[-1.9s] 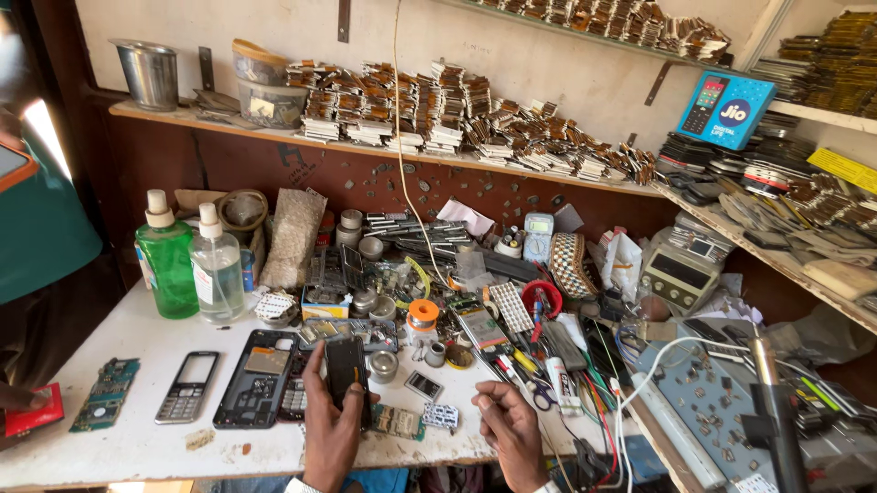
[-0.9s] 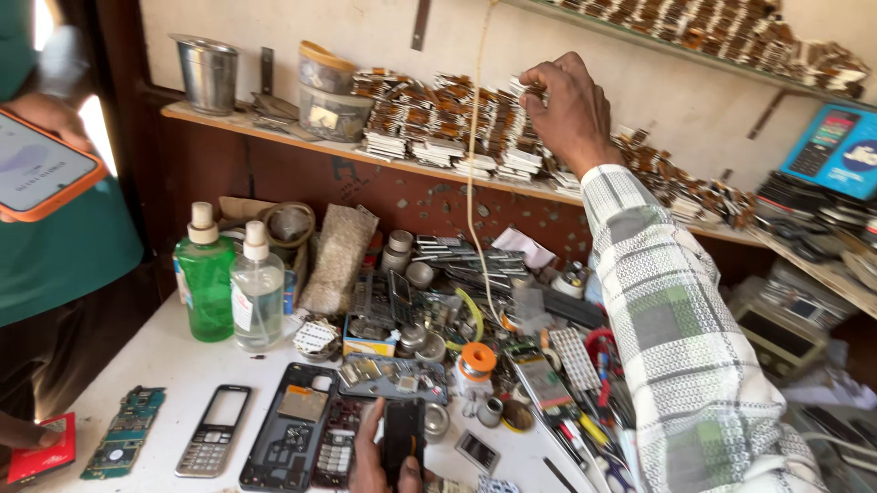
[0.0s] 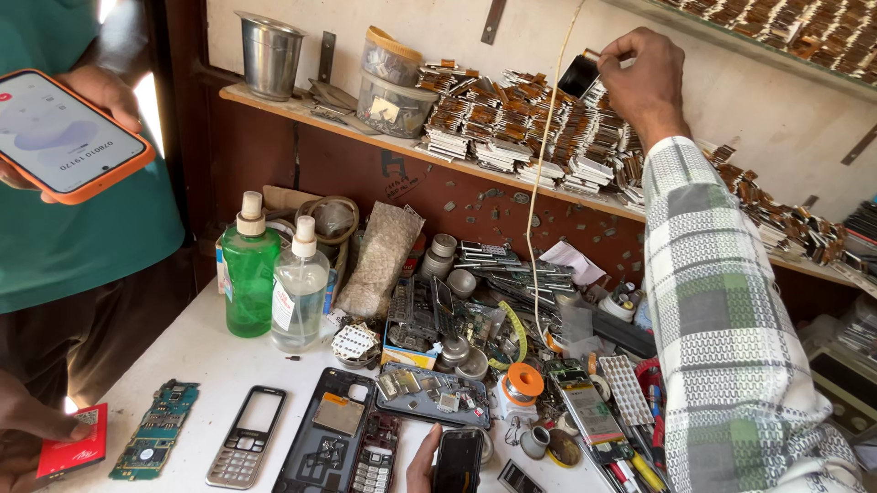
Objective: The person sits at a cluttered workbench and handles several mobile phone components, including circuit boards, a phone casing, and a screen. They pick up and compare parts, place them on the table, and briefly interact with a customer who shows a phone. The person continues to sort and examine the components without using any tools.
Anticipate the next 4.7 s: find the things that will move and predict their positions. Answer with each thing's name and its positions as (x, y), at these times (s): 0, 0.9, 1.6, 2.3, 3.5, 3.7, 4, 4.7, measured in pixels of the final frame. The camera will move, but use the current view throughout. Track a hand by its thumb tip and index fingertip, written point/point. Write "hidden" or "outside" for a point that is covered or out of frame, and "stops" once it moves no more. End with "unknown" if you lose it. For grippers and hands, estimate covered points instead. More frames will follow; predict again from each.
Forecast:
black phone casing: (456, 466) outside outside outside outside outside outside outside
white-backed LCD screen: (578, 77) (642, 179) outside outside outside outside outside (478, 491)
left hand: (457, 424)/(445, 387) outside/(430, 463) outside/(462, 490) outside/(475, 491) outside outside/(473, 487) outside/(470, 479) outside/(457, 483)
right hand: (589, 35)/(588, 40) (719, 172)/(713, 148) outside outside outside/(535, 466) outside/(549, 457) outside/(531, 464) outside/(518, 458)

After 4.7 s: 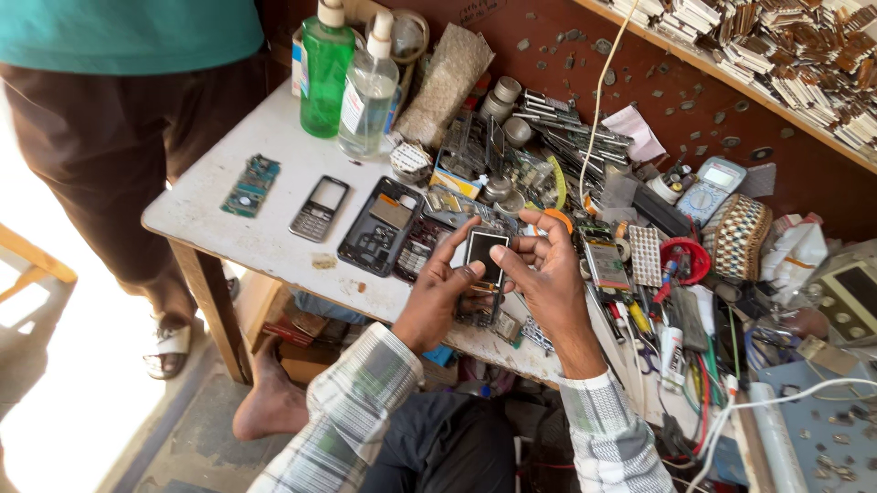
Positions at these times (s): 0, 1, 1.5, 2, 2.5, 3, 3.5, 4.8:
black phone casing: (481, 288) (492, 296) (493, 295) (490, 293) (489, 290) (497, 309) (491, 294) (426, 235)
white-backed LCD screen: (485, 257) (498, 266) (502, 266) (498, 265) (508, 263) (540, 263) (553, 275) (510, 286)
left hand: (478, 271)/(473, 226) (494, 278)/(489, 234) (481, 262)/(488, 229) (471, 261)/(483, 227) (470, 256)/(481, 225) (506, 292)/(516, 269) (500, 293)/(497, 247) (417, 250)/(416, 184)
right hand: (497, 252)/(522, 216) (517, 275)/(544, 237) (506, 290)/(530, 243) (503, 288)/(528, 239) (512, 275)/(530, 240) (550, 272)/(562, 248) (555, 290)/(566, 277) (540, 299)/(560, 242)

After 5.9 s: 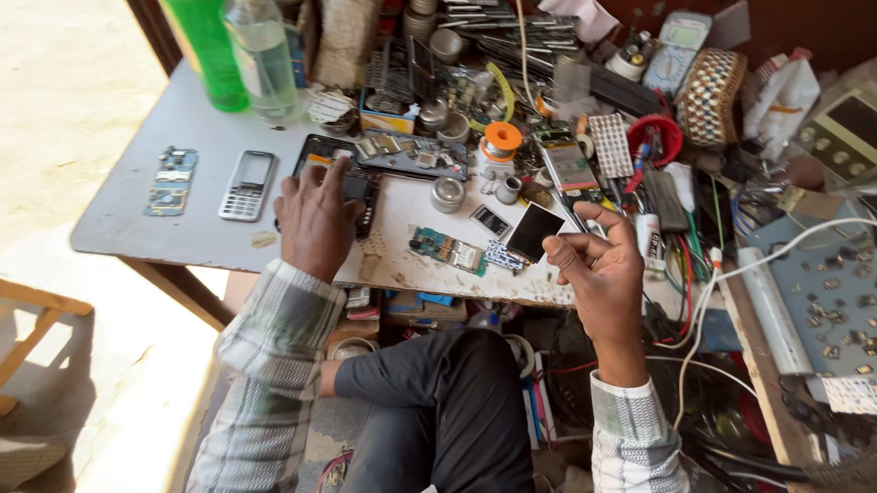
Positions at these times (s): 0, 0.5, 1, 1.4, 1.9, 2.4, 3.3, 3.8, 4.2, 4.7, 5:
black phone casing: (356, 199) (347, 215) stops
white-backed LCD screen: (533, 231) (503, 261) (459, 295) (431, 279) (343, 247) (372, 321) (453, 233) (481, 224) (490, 250) (501, 253) (502, 250)
green circuit board with silver SIM slots: (448, 251) (448, 251) (448, 251) (448, 251) (440, 245) (374, 195) (344, 192) stops
small keypad circuit board: (504, 256) (504, 256) (504, 256) (504, 256) (504, 256) (504, 256) (501, 256) (531, 226) (534, 227) (524, 219) (523, 221)
left hand: (358, 209)/(342, 156) (462, 296)/(462, 268) (402, 296)/(389, 267) (424, 289)/(409, 245) (341, 260)/(331, 233) (368, 332)/(367, 309) (456, 227)/(459, 224) (489, 216)/(493, 207) (495, 232)/(498, 216) (515, 234)/(515, 219) (516, 228)/(519, 225)
right hand: (548, 241)/(577, 208) (518, 276)/(522, 265) (471, 309)/(472, 301) (465, 302)/(483, 269) (449, 266)/(465, 214) (373, 210)/(407, 177) (492, 268)/(504, 238) (536, 216)/(541, 194) (543, 218)/(553, 196) (553, 217)/(560, 199) (550, 219)/(557, 205)

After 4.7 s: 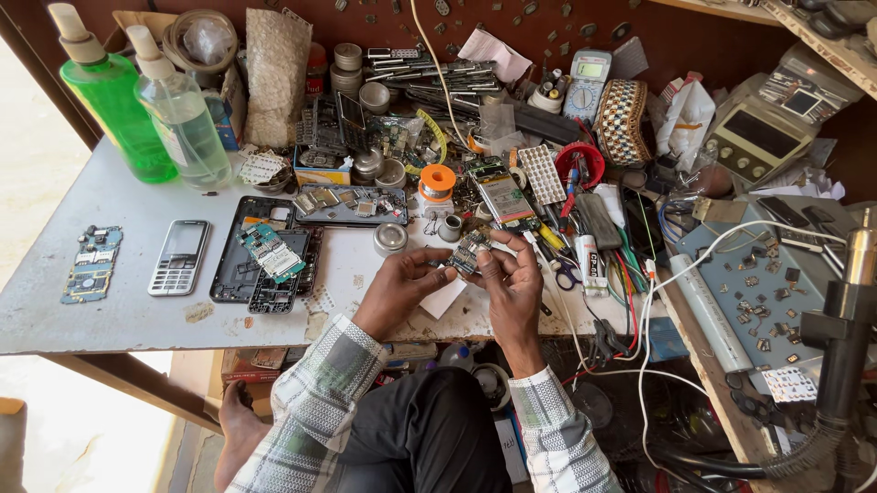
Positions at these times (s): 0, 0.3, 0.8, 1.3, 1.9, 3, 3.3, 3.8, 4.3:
white-backed LCD screen: (441, 294) (443, 291) (421, 287) (373, 269) (375, 268) (395, 276) (385, 278) (404, 261) hidden
small keypad circuit board: (469, 253) (469, 254) (428, 240) (369, 222) (371, 221) (395, 230) (396, 236) (410, 220) (402, 221)
left hand: (452, 274)/(452, 259) (454, 268)/(458, 264) (416, 263)/(420, 260) (362, 248)/(366, 244) (364, 246)/(368, 241) (388, 255)/(391, 246) (386, 256)/(391, 255) (400, 238)/(403, 233) (396, 232)/(397, 225)
right hand: (484, 254)/(490, 235) (483, 256)/(489, 240) (481, 285)/(484, 269) (561, 281)/(565, 261) (555, 288)/(540, 263) (601, 284)/(582, 259) (598, 267)/(580, 243) (493, 264)/(483, 252) (31, 331)/outside

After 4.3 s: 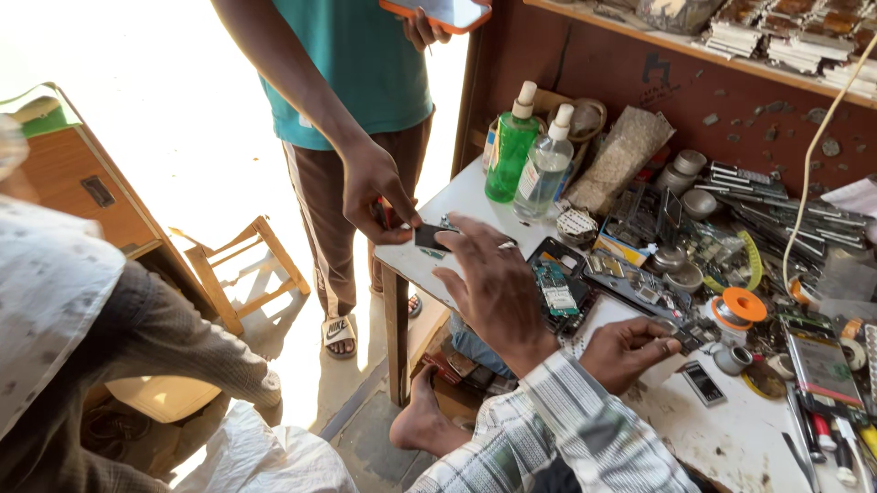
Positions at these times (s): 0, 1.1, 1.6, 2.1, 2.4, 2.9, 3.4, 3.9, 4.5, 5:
LCD screen with orange ribbon: (437, 238) (785, 412) (789, 414) (794, 415) (767, 416) (778, 417) (772, 416) stops
left hand: (684, 341)/(683, 335) (658, 350)/(665, 350) (665, 351)/(669, 351) stops
right hand: (436, 272)/(443, 234) (789, 419)/(811, 406) (800, 420)/(821, 404) (786, 433)/(803, 429) (766, 441)/(777, 436) (783, 453)/(794, 431) (783, 450)/(790, 430) (778, 450)/(785, 426) stops

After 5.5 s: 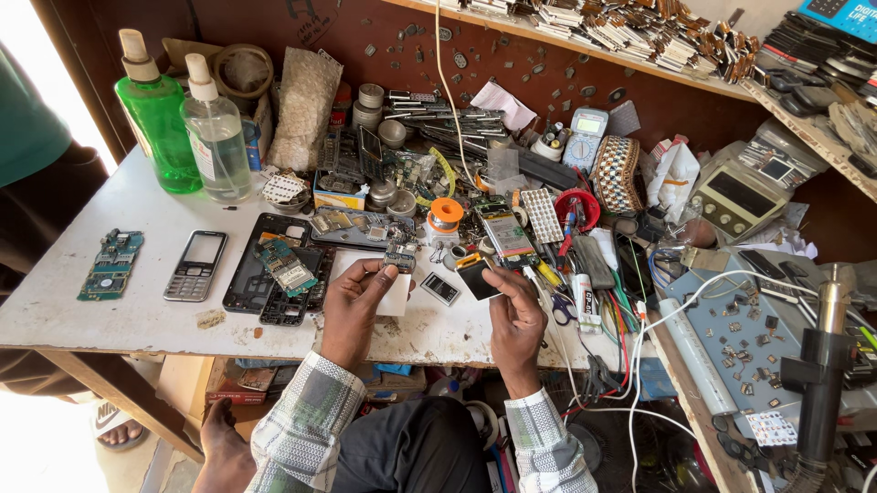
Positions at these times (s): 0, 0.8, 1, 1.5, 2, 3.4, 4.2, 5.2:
white-backed LCD screen: (393, 296) (393, 295) (394, 295) (395, 292) (396, 282) (392, 292) (392, 293) (410, 316)
small keypad circuit board: (400, 253) (400, 254) (401, 254) (399, 255) (403, 237) (400, 247) (400, 250) (436, 278)
LCD screen with orange ribbon: (478, 277) (490, 271) (489, 271) (487, 265) (481, 251) (482, 268) (482, 270) (492, 278)
left hand: (392, 271)/(397, 267) (392, 270)/(399, 267) (392, 270)/(398, 269) (389, 270)/(393, 271) (392, 256)/(396, 252) (391, 266)/(397, 263) (392, 267)/(396, 264) (423, 293)/(424, 294)
right hand: (493, 294)/(488, 274) (503, 295)/(507, 270) (502, 294)/(505, 271) (496, 291)/(500, 264) (481, 279)/(492, 249) (506, 278)/(491, 284) (502, 281)/(492, 280) (519, 279)/(508, 277)

